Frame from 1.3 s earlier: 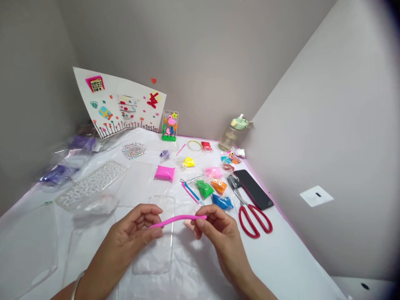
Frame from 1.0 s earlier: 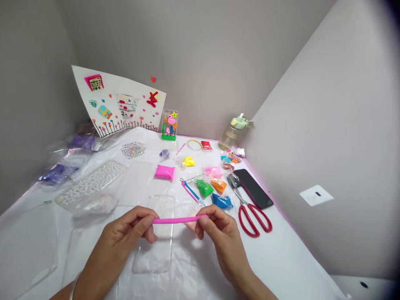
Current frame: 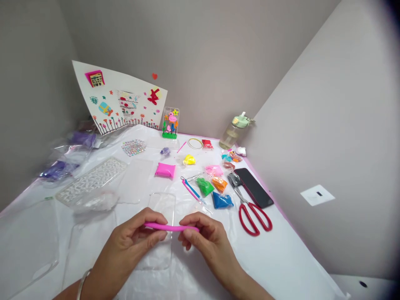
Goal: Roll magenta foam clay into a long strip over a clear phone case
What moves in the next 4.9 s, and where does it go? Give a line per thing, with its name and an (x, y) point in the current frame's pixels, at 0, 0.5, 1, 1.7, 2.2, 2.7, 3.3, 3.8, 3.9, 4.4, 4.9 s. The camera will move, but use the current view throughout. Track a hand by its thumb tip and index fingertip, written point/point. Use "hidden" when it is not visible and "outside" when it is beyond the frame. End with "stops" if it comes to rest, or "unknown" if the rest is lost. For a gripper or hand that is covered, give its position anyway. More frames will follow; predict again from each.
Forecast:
magenta foam clay strip: (172, 228) (171, 235) (172, 233) (177, 222) (174, 226) (169, 224) (165, 227) (163, 233) (161, 237) stops
left hand: (168, 228)/(167, 226) (170, 236)/(173, 234) (168, 233)/(171, 231) (163, 227)/(167, 226) (162, 225)/(164, 227) (162, 217)/(163, 221) (153, 207)/(162, 210) (172, 232)/(171, 213) (173, 234)/(172, 214) (174, 236)/(173, 220) (175, 237)/(174, 223)
right hand: (181, 230)/(178, 229) (177, 237)/(176, 236) (178, 234)/(178, 235) (188, 225)/(186, 221) (188, 224)/(185, 224) (189, 226)/(187, 221) (189, 222)/(185, 221) (184, 230)/(184, 224) (184, 229)/(184, 224) (181, 230)/(184, 224) (178, 235)/(179, 237)

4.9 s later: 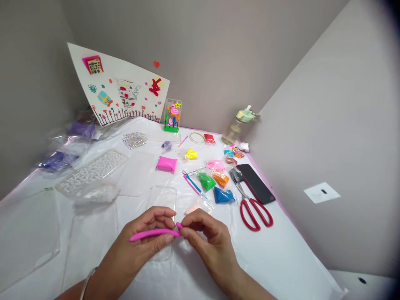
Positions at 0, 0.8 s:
left hand: (177, 230)/(175, 216) (175, 231)/(176, 231)
right hand: (179, 229)/(180, 231) (174, 238)/(173, 237)

